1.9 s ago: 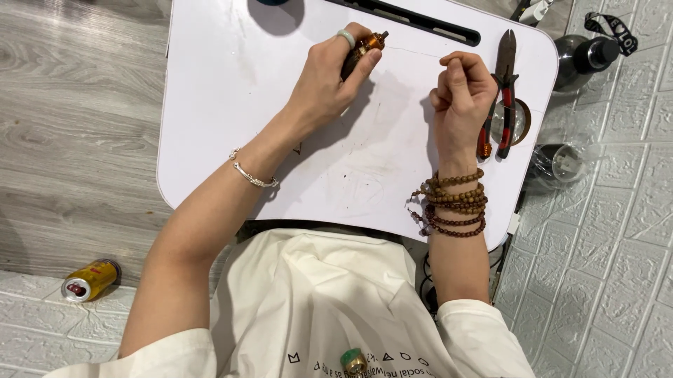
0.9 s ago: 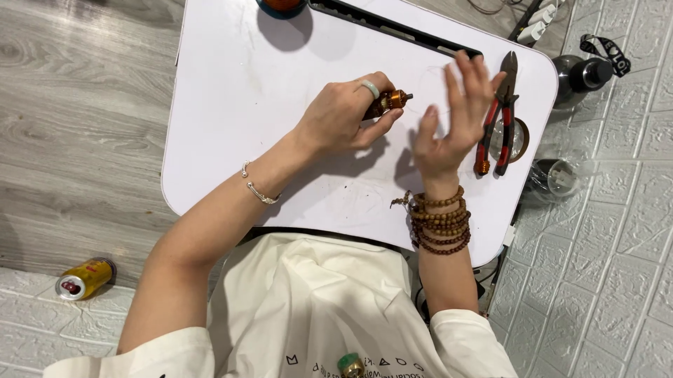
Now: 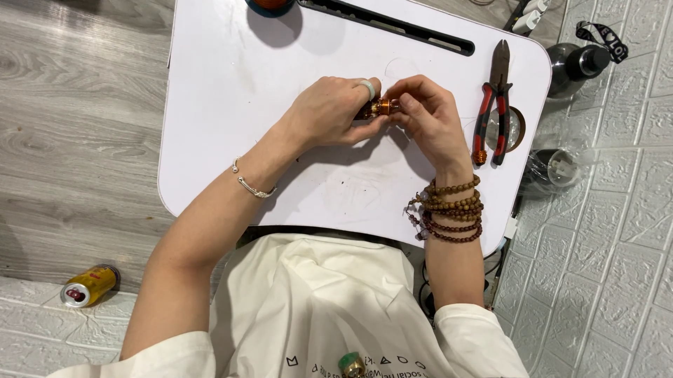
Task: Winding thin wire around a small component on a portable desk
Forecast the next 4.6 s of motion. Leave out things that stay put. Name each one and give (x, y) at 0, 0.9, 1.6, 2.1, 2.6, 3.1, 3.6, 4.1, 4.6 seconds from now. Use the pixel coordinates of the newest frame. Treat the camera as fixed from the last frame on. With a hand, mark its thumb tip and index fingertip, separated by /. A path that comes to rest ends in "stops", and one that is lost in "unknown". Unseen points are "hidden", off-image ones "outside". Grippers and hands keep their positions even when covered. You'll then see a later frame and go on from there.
small motor armature with copper commutator: (375, 107) (372, 98) (371, 95) (373, 95) (370, 96) (372, 104) (369, 94) (369, 94) (370, 101)
thin copper wire strand: (391, 65) (415, 82) (444, 81) (425, 87) (406, 93) (396, 100) (394, 106) (416, 89) (396, 100)
left hand: (380, 119)/(371, 102) (384, 103)/(368, 93) (383, 99)/(366, 91) (381, 99)/(366, 90) (383, 102)/(365, 93) (379, 112)/(369, 99) (380, 102)/(366, 94) (381, 101)/(365, 93) (379, 107)/(362, 100)
right hand: (402, 92)/(391, 88) (428, 72)/(429, 70) (482, 69)/(481, 69) (393, 96)/(389, 77) (405, 87)/(407, 94) (400, 101)/(393, 96) (397, 112)/(395, 105) (429, 85)/(428, 82) (391, 105)/(395, 100)

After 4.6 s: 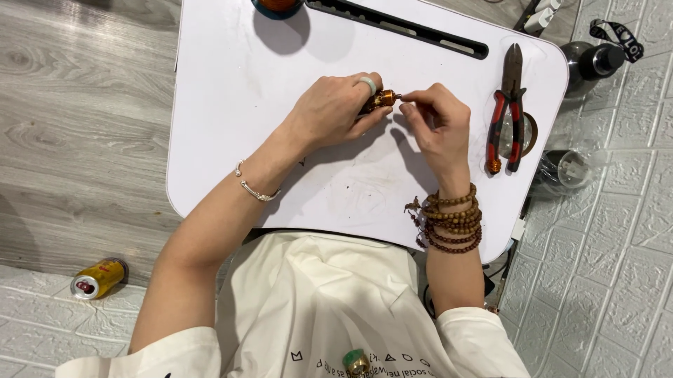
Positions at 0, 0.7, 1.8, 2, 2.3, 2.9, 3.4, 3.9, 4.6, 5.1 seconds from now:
small motor armature with copper commutator: (376, 100) (376, 101) (378, 115) (378, 119) (380, 119) (378, 95) (375, 84) (384, 91) (383, 96) (378, 106)
thin copper wire strand: (404, 99) (421, 94) (393, 105) (393, 103) (392, 103) (396, 102) (387, 97) (397, 90) (402, 75) (399, 82)
left hand: (386, 106)/(369, 99) (387, 106)/(372, 97) (381, 124)/(365, 115) (383, 130)/(363, 119) (383, 129)/(366, 118) (380, 104)/(385, 83) (384, 91)/(385, 70) (386, 97)/(376, 87) (390, 103)/(382, 88) (382, 116)/(378, 101)
right hand: (398, 104)/(402, 99) (443, 81)/(445, 71) (395, 98)/(394, 98) (395, 97)/(394, 97) (395, 96)/(390, 98) (395, 101)/(392, 98) (389, 102)/(387, 100) (400, 90)/(398, 88) (408, 64)/(409, 68) (408, 69)/(409, 72)

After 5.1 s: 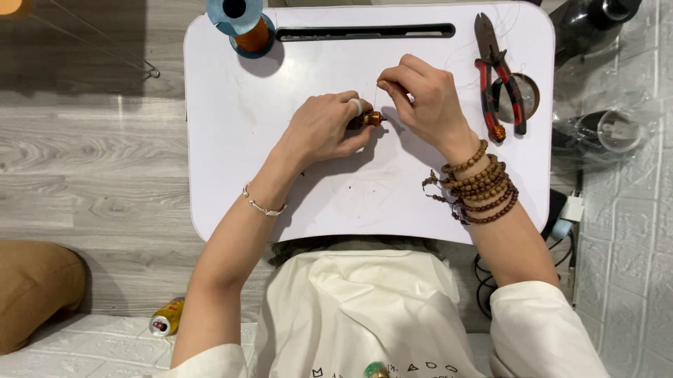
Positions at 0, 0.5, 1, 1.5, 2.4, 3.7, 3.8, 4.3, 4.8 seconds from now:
small motor armature with copper commutator: (364, 121) (362, 121) (356, 98) (348, 84) (360, 108) (362, 117) (362, 115) (351, 88) (360, 102)
left hand: (368, 129)/(364, 117) (368, 132)/(365, 115) (367, 107)/(366, 80) (358, 93)/(358, 65) (367, 115)/(362, 103) (370, 125)/(356, 117) (370, 124)/(358, 114) (357, 96)/(355, 69) (361, 109)/(360, 89)
right hand: (380, 81)/(381, 84) (384, 78)/(384, 82) (382, 90)/(380, 90) (377, 94)/(379, 96) (374, 97)/(375, 96) (375, 96)/(375, 99) (375, 96)/(375, 97) (372, 104)/(372, 107) (375, 105)/(374, 103)

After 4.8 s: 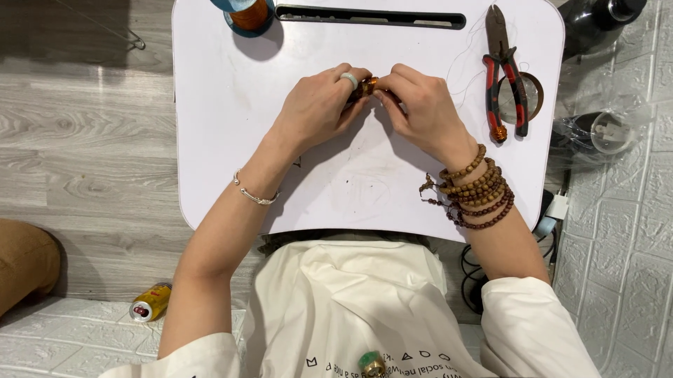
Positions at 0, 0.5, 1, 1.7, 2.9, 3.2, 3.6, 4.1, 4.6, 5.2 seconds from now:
small motor armature with copper commutator: (362, 89) (369, 106) (359, 86) (365, 99) (358, 82) (362, 88) (367, 102) (371, 106) (363, 88) (366, 91)
left hand: (363, 97)/(362, 75) (368, 112)/(361, 100) (365, 97)/(367, 66) (366, 104)/(366, 87) (363, 93)/(362, 64) (363, 94)/(362, 74) (365, 105)/(364, 90) (371, 111)/(375, 81) (366, 95)/(365, 59) (368, 96)/(364, 76)

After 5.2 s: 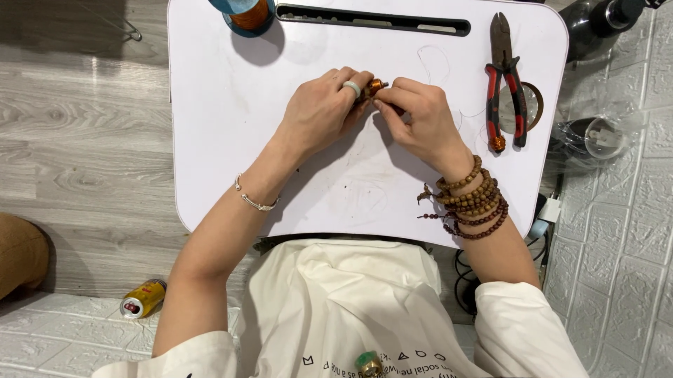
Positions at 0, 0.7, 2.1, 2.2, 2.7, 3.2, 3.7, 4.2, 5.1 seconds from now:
small motor armature with copper commutator: (367, 90) (370, 104) (364, 92) (365, 100) (369, 105) (368, 102) (366, 94) (369, 96) (373, 100)
thin copper wire strand: (374, 100) (378, 87) (373, 96) (373, 96) (378, 88) (381, 88) (421, 99) (464, 111) (463, 113)
left hand: (368, 96)/(365, 76) (372, 109)/(366, 92) (364, 99)/(362, 78) (369, 102)/(363, 90) (375, 110)/(367, 90) (368, 108)/(374, 86) (367, 99)/(369, 77) (363, 99)/(369, 86) (366, 98)/(367, 91)
right hand: (379, 102)/(374, 102) (381, 85)/(378, 87) (376, 96)/(372, 94) (378, 96)/(374, 95) (381, 86)/(378, 88) (387, 91)/(376, 90) (381, 96)/(378, 78) (374, 99)/(377, 89) (376, 102)/(379, 93)

